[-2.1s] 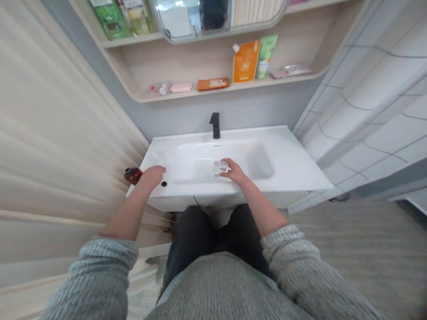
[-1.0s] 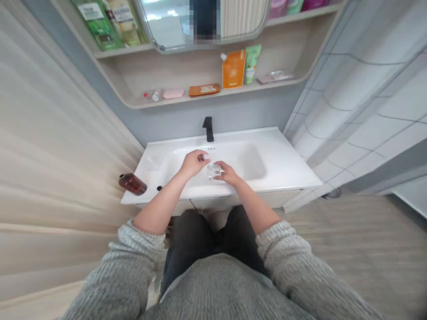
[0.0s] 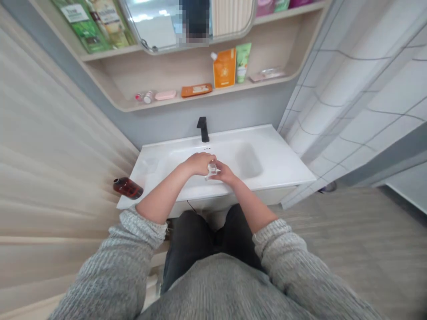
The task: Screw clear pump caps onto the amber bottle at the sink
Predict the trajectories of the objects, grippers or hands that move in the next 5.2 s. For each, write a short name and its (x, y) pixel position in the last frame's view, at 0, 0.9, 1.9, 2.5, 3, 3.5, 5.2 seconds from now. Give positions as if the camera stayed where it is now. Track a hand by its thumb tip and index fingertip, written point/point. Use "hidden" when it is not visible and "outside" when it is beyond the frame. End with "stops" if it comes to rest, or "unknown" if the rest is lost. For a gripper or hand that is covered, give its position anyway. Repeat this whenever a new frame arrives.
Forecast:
clear square bottle: (213, 172) (213, 172) (213, 177) (254, 167) (285, 159) (278, 165) (280, 162)
white pump cap with tube: (211, 166) (212, 167) (210, 172) (247, 165) (274, 160) stops
clear square bottle: (149, 165) (149, 165) (149, 165) (149, 165) (149, 165) (149, 165) (162, 158)
left hand: (212, 170)/(214, 164) (212, 171)/(214, 165) (207, 175)/(208, 173) (201, 180)/(200, 174) (199, 180)/(200, 177) (198, 180)/(199, 177) (165, 164)/(158, 157)

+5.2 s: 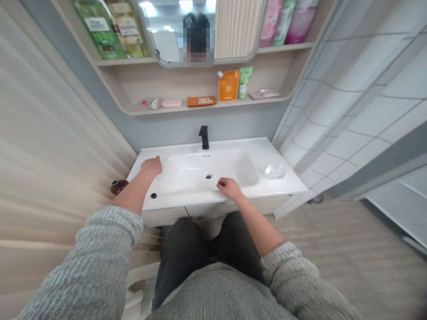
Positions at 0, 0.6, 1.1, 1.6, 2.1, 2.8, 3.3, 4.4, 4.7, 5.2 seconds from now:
clear square bottle: (162, 163) (186, 165) (212, 181) (207, 181) (208, 182) (209, 181) (208, 181) (208, 180) (209, 179) (211, 176)
white pump cap with tube: hidden (180, 165) (206, 180) (200, 179) (201, 179) (201, 178) (201, 178) (195, 170) (195, 170) (170, 173)
left hand: (165, 168)/(158, 161) (182, 167)/(181, 164) (207, 183)/(207, 180) (200, 176)/(199, 180) (204, 180)/(202, 181) (204, 181)/(199, 180) (206, 181)/(203, 179) (198, 171)/(197, 173) (198, 172)/(196, 173) (172, 174)/(169, 172)
right hand: (218, 185)/(218, 187) (215, 186)/(215, 177) (212, 190)/(212, 176) (204, 189)/(207, 177) (206, 191)/(205, 177) (205, 189)/(207, 177) (205, 190)/(207, 178) (205, 188)/(208, 177) (205, 187)/(208, 176) (206, 183)/(212, 171)

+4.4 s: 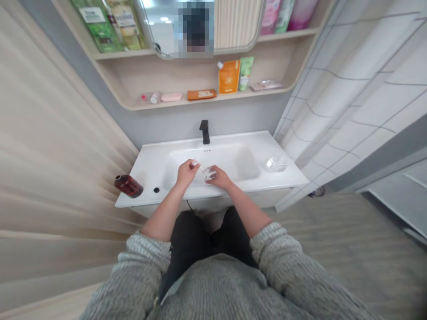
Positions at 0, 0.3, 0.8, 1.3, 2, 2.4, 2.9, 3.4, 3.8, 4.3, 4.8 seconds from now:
white pump cap with tube: (195, 164) (196, 164) (171, 168) hidden hidden (148, 175) stops
amber bottle: (129, 186) (129, 186) (129, 186) (129, 186) (129, 186) (129, 186) (128, 184) (174, 163) (193, 168) stops
left hand: (199, 166)/(197, 167) (198, 167)/(197, 167) (173, 169)/(170, 167) (157, 170)/(154, 170) (166, 168)/(162, 168) (132, 178)/(110, 173) (137, 183)/(118, 184) (182, 168)/(170, 156) (198, 175)/(192, 162) stops

